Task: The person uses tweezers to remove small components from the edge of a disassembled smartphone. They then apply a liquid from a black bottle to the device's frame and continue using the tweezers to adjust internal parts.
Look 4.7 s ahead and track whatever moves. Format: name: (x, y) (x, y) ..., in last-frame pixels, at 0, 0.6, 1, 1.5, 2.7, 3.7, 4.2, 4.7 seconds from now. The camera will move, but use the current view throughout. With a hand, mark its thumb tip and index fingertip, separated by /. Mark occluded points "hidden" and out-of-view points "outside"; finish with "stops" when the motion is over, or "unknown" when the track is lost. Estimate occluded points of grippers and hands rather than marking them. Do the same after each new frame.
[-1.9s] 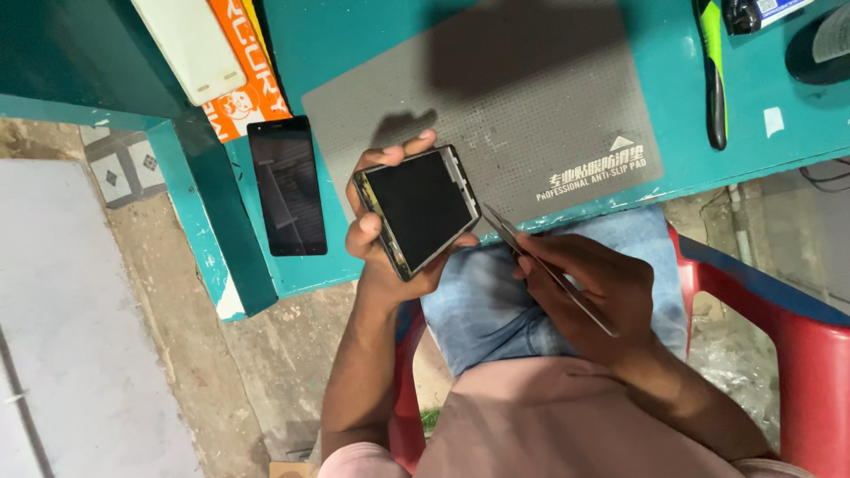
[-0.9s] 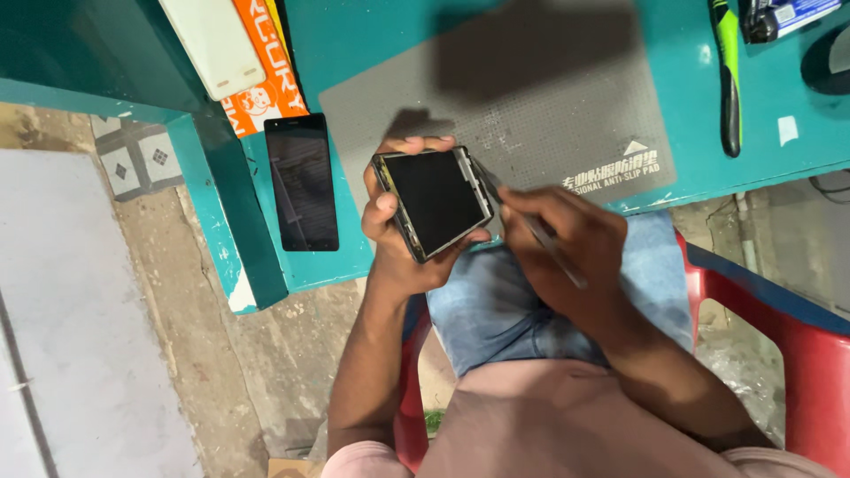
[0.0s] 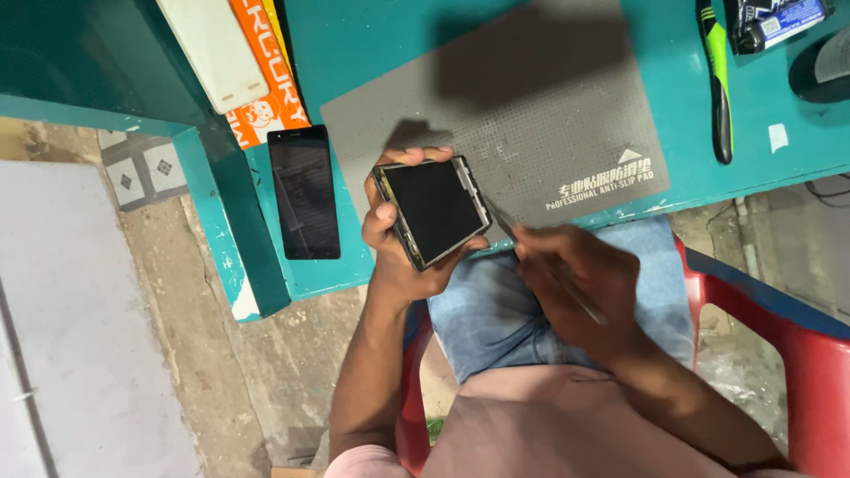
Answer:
disassembled smartphone: (433, 210) (434, 213) (434, 214) (436, 213) (436, 217) (452, 231) (480, 255) (479, 259)
metal tweezers: (546, 262) (529, 208) (530, 210) (535, 207) (533, 208) (548, 267) (575, 248) (555, 262)
left hand: (496, 242)/(391, 204) (497, 243)/(389, 203) (494, 243)/(394, 205) (496, 246)/(393, 206) (499, 249)/(396, 208) (479, 273)/(439, 224) (492, 334)/(473, 235) (496, 331)/(480, 243)
right hand: (521, 250)/(523, 228) (509, 199)/(500, 181) (508, 200)/(501, 183) (513, 198)/(506, 184) (510, 197)/(502, 179) (521, 260)/(528, 244) (544, 243)/(530, 232) (530, 257)/(523, 239)

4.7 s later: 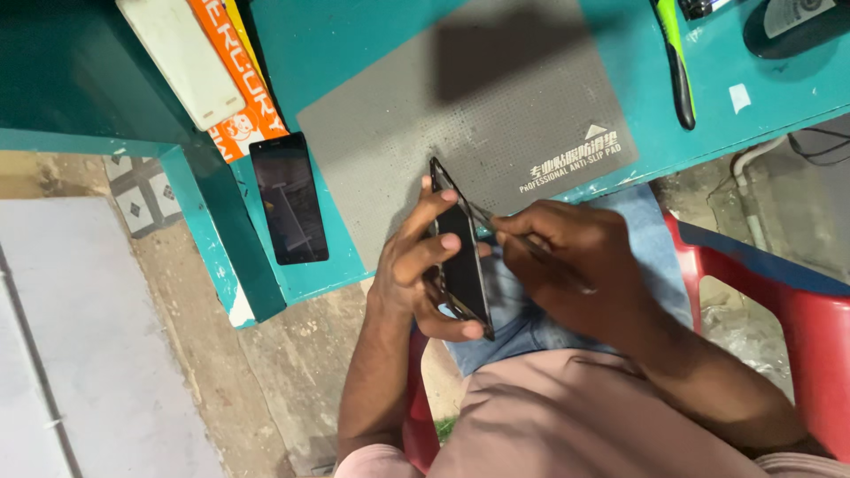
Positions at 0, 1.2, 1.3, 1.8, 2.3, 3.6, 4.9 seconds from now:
disassembled smartphone: (460, 250) (402, 205) (397, 205) (401, 200) (404, 196) (402, 201) (395, 201)
metal tweezers: (531, 246) (501, 246) (486, 228) (531, 257) (537, 249) (493, 210) (628, 182)
left hand: (486, 321)/(456, 234) (471, 222)/(351, 206) (470, 224)/(348, 204) (474, 227)/(351, 198) (474, 222)/(346, 194) (475, 225)/(347, 197) (466, 226)/(351, 197)
right hand: (506, 243)/(497, 226) (480, 226)/(477, 213) (464, 213)/(464, 196) (507, 252)/(505, 231) (512, 240)/(511, 220) (471, 198)/(468, 180) (604, 176)/(602, 156)

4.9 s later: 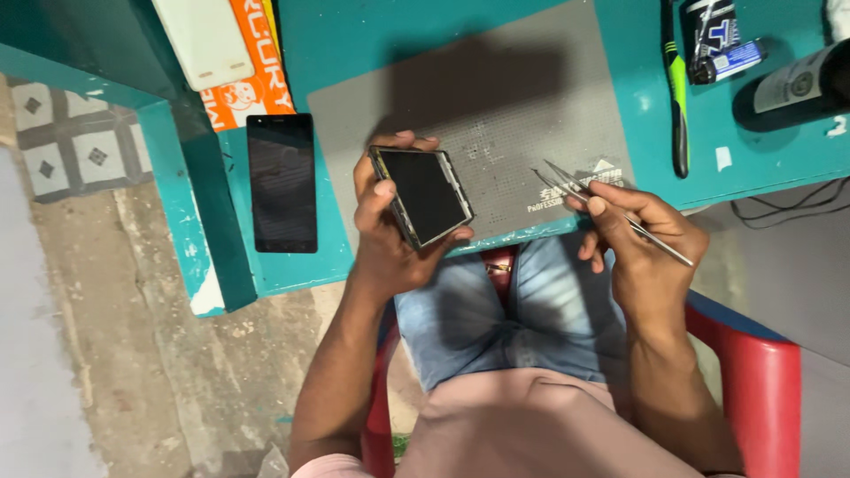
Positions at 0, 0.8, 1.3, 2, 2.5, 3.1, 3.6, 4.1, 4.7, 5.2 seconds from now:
disassembled smartphone: (421, 195) (412, 195) (414, 195) (414, 197) (412, 196) (409, 200) (420, 193) (440, 191) (454, 186) (445, 188)
metal tweezers: (615, 212) (636, 261) (716, 322) (707, 269) (701, 296) (671, 281) (689, 309) (547, 256) (531, 269) (531, 267)
left hand: (476, 232)/(392, 182) (475, 235)/(385, 185) (476, 234)/(387, 184) (476, 235)/(387, 184) (476, 235)/(387, 184) (472, 236)/(385, 190) (477, 235)/(391, 187) (488, 238)/(416, 176) (482, 225)/(451, 163) (483, 238)/(426, 170)
right hand: (596, 204)/(595, 187) (613, 252)/(636, 236) (683, 284)/(704, 287) (689, 239)/(707, 245) (678, 261)/(700, 277) (660, 260)/(666, 270) (664, 285)/(682, 284) (529, 255)/(537, 229) (511, 269)/(525, 248) (507, 270)/(525, 250)

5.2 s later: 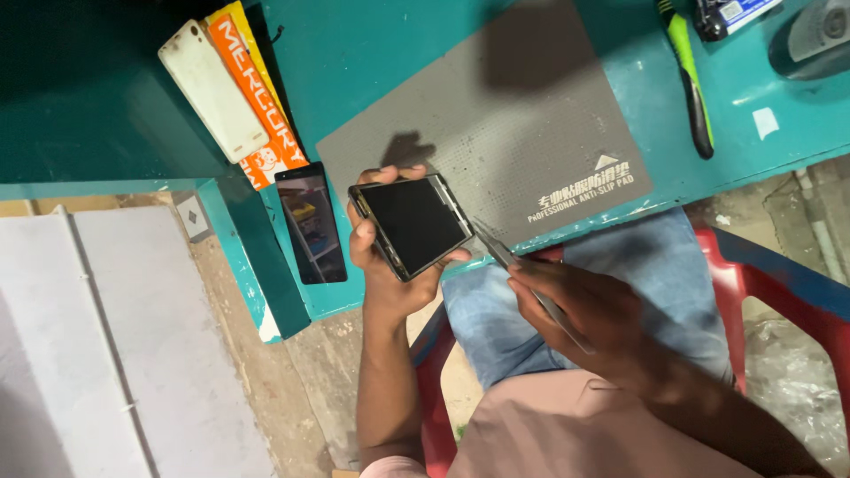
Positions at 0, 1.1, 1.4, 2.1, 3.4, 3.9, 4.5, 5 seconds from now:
metal tweezers: (533, 285) (533, 286) (511, 255) (524, 259) (522, 276) (485, 260) (486, 246) (487, 244)
right hand: (511, 287)/(520, 269) (513, 285)/(522, 263) (487, 251)/(498, 233) (507, 257)/(512, 237) (501, 273)/(512, 258) (472, 249)/(479, 235) (482, 228)/(486, 217) (480, 229)/(482, 213)

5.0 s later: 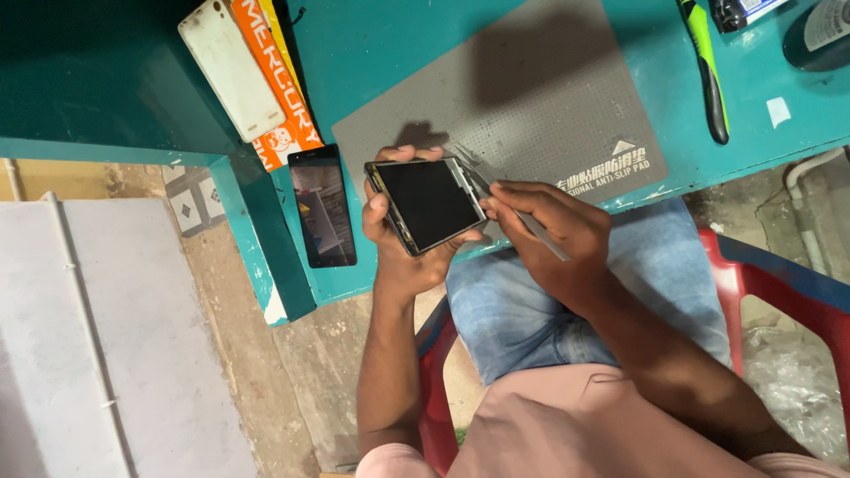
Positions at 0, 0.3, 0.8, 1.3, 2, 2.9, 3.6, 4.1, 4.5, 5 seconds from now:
disassembled smartphone: (428, 203) (428, 205) (431, 206) (419, 193) (423, 196) (426, 198) (418, 231) (438, 316) (436, 327) (436, 332)
metal tweezers: (511, 204) (513, 201) (519, 199) (534, 200) (505, 273) (520, 154) (483, 149) stops
black bottle with label: (819, 33) (819, 33) (819, 33) (819, 33) (819, 33) (819, 33) outside (627, 124) (645, 111) (654, 104)
left hand: (486, 239)/(384, 194) (487, 238)/(382, 197) (489, 238)/(388, 198) (463, 248)/(346, 158) (459, 263)/(351, 140) (484, 289)/(382, 144) (464, 333)/(367, 174) (477, 427)/(377, 264) (471, 438)/(373, 282) (470, 441)/(370, 293)
right hand: (496, 206)/(499, 188) (499, 201)/(500, 183) (506, 195)/(503, 175) (528, 191)/(526, 172) (506, 280)/(491, 251) (540, 170)/(520, 110) (836, 25)/outside (625, 153)/(607, 132) (646, 124)/(617, 117) (651, 121)/(613, 118)

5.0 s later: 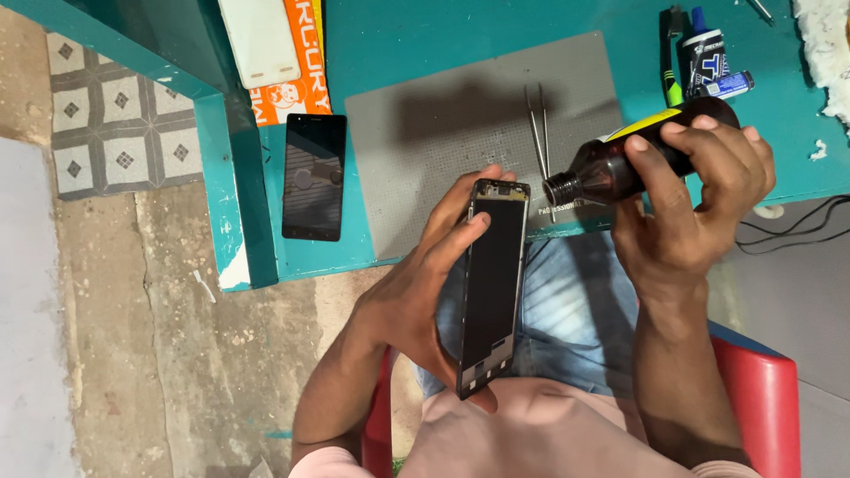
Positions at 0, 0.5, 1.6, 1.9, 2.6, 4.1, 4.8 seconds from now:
disassembled smartphone: (493, 285) (492, 283) (484, 270) (482, 268) (467, 248) (466, 195) (463, 199)
metal tweezers: (541, 146) (541, 146) (541, 146) (541, 146) (541, 146) (541, 146) (614, 177)
black bottle with label: (644, 153) (639, 157) (625, 192) (619, 203) (602, 231) (811, 114) (811, 114)
left hand: (480, 414)/(481, 222) (481, 414)/(476, 218) (478, 402)/(464, 205) (476, 403)/(459, 206) (482, 373)/(440, 185) (502, 281)/(446, 130) (501, 287)/(436, 132)
right hand: (635, 167)/(631, 150) (626, 169)/(626, 156) (630, 211)/(608, 196) (623, 217)/(603, 209) (618, 251)/(588, 240) (542, 203)/(577, 171) (624, 194)/(631, 177)

